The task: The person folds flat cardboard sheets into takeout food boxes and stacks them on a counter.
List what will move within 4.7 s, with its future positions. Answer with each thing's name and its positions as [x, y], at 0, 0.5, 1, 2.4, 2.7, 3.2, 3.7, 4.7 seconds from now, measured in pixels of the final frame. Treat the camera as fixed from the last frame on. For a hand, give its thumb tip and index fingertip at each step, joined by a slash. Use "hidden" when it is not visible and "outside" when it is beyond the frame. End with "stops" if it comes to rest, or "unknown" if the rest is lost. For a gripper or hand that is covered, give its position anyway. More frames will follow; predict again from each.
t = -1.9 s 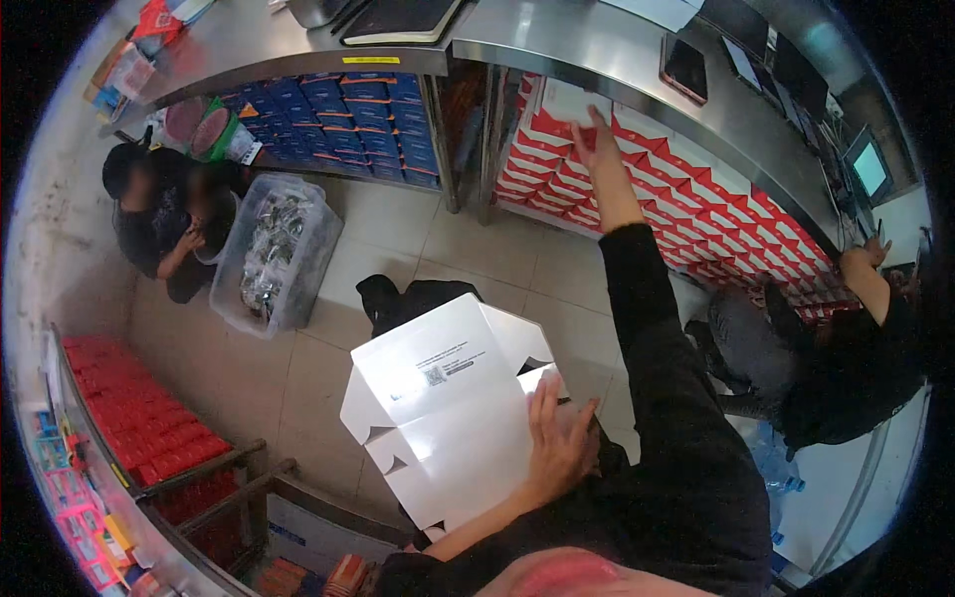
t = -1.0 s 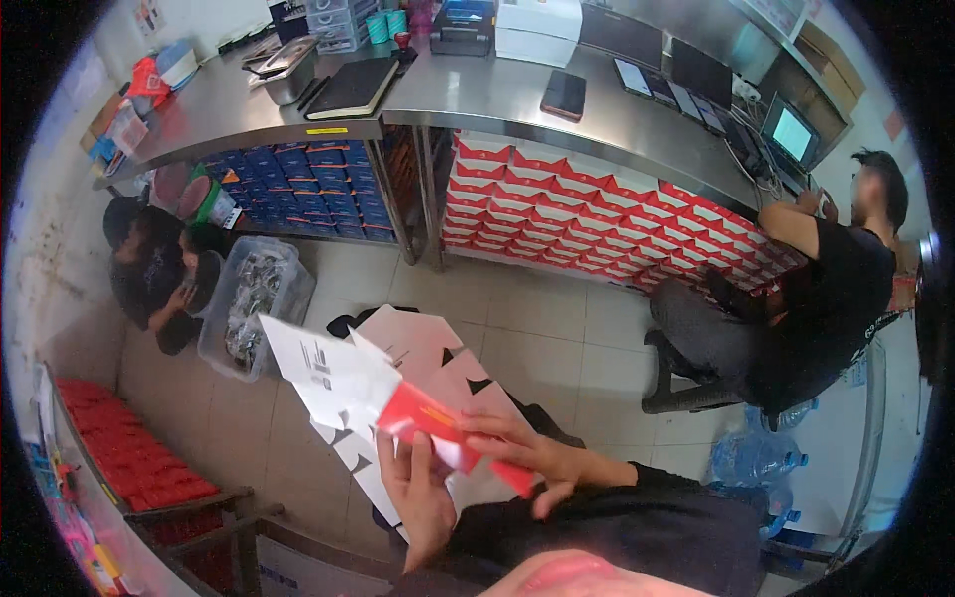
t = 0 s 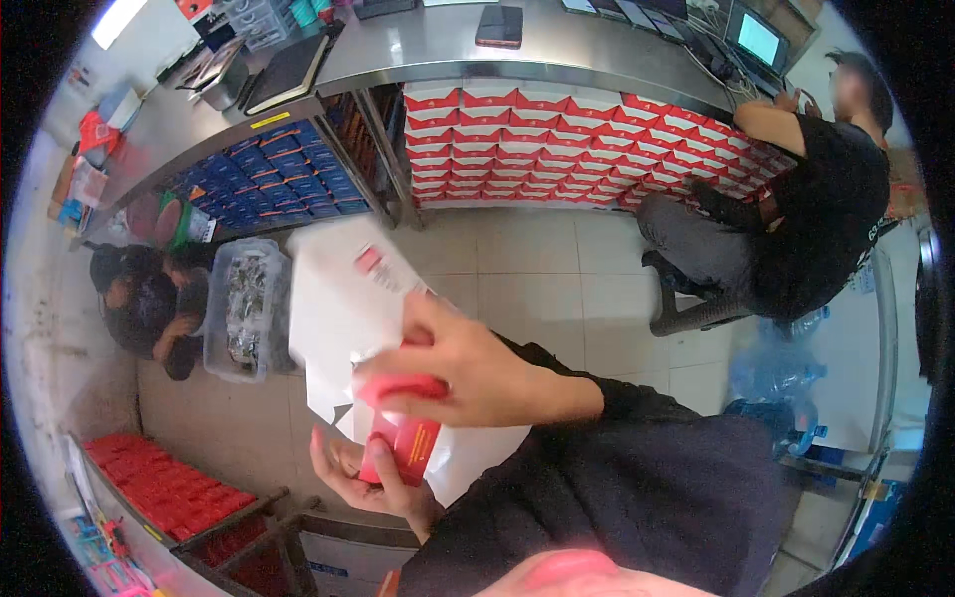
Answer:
red and white takeout box: [373, 343] [384, 366] [456, 280] [391, 311] [372, 309] [353, 348] [324, 359] [398, 385]
left hand: [369, 442]/[315, 430] [311, 460]/[245, 439] [383, 404]/[301, 349] [420, 391]/[424, 381] [390, 384]/[379, 360] [331, 399]/[296, 380] [340, 391]/[294, 365] [332, 407]/[325, 395]
right hand: [397, 404]/[371, 373] [447, 435]/[410, 363] [550, 286]/[511, 281] [478, 381]/[453, 367] [444, 427]/[434, 422] [441, 427]/[439, 414] [468, 407]/[457, 399] [442, 309]/[397, 296]

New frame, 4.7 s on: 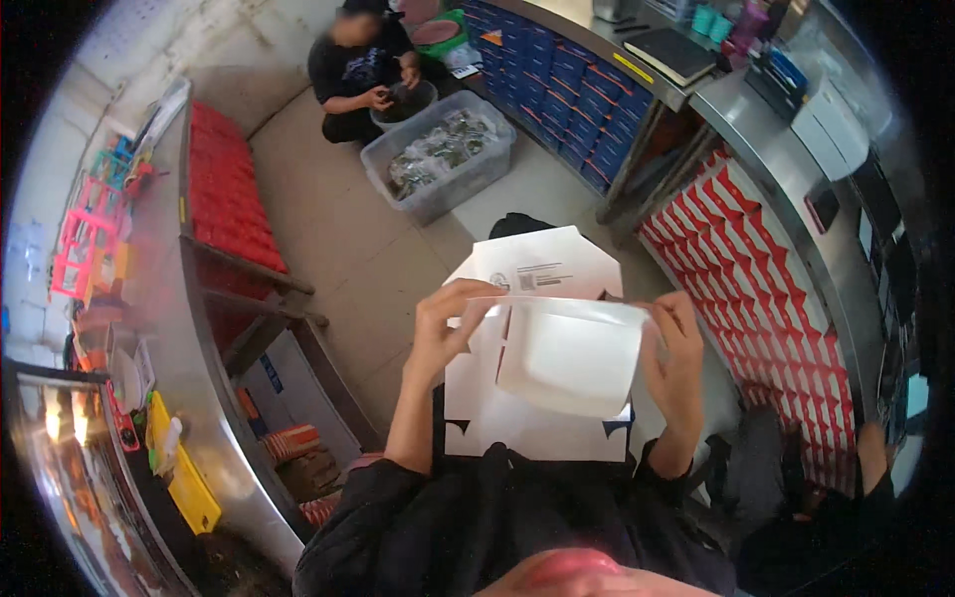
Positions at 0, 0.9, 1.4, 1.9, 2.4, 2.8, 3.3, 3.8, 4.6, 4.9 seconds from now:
red and white takeout box: [567, 351] [531, 357] [535, 375] [537, 367] [570, 360] [606, 345] [757, 350] [812, 330] [818, 316] [818, 316]
red and white takeout box: [530, 321] [530, 321] [530, 321] [530, 321] [530, 321] [530, 321] [529, 339] [584, 360] [585, 349] [604, 353]
left hand: [493, 308]/[496, 293] [438, 369]/[469, 344] [472, 373]/[482, 344] [509, 411]/[542, 357] [502, 399]/[532, 353] [568, 408]/[537, 346] [563, 415]/[589, 362] [567, 489]/[616, 471] [609, 417]/[605, 398] [599, 412]/[601, 409]
right hand: [651, 340]/[642, 300] [598, 377]/[597, 336] [602, 397]/[597, 364] [567, 414]/[569, 328] [556, 416]/[549, 343] [548, 416]/[607, 363] [755, 380]/[743, 363] [825, 350]/[818, 347] [762, 330]/[751, 326] [647, 414]/[637, 406]

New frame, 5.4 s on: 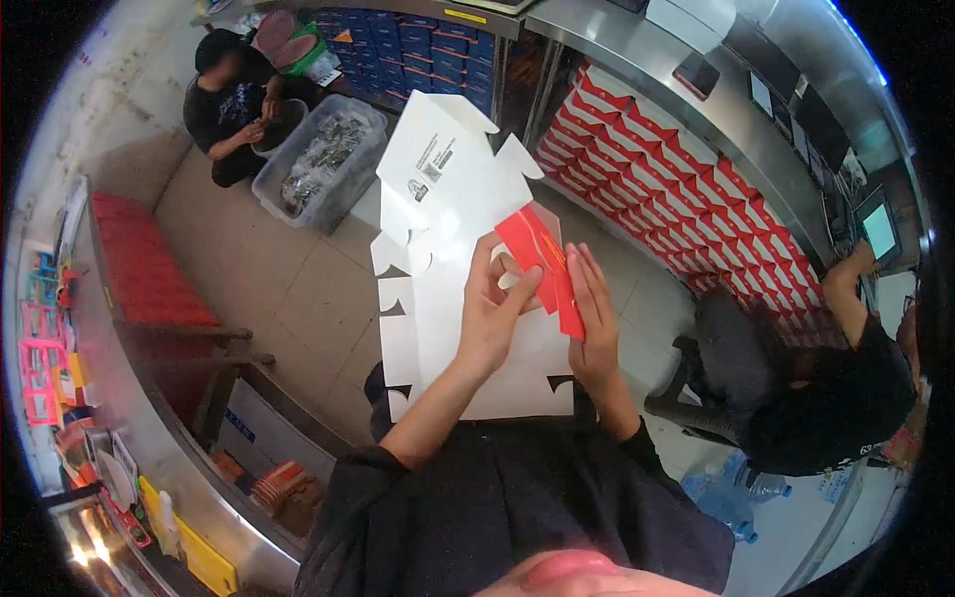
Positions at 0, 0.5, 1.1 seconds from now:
red and white takeout box: [477, 231] [534, 209] [476, 242]
left hand: [539, 275]/[520, 236] [504, 343]/[507, 320] [467, 348]/[443, 304]
right hand: [565, 305]/[576, 253] [594, 363]/[603, 265] [505, 348]/[500, 313]

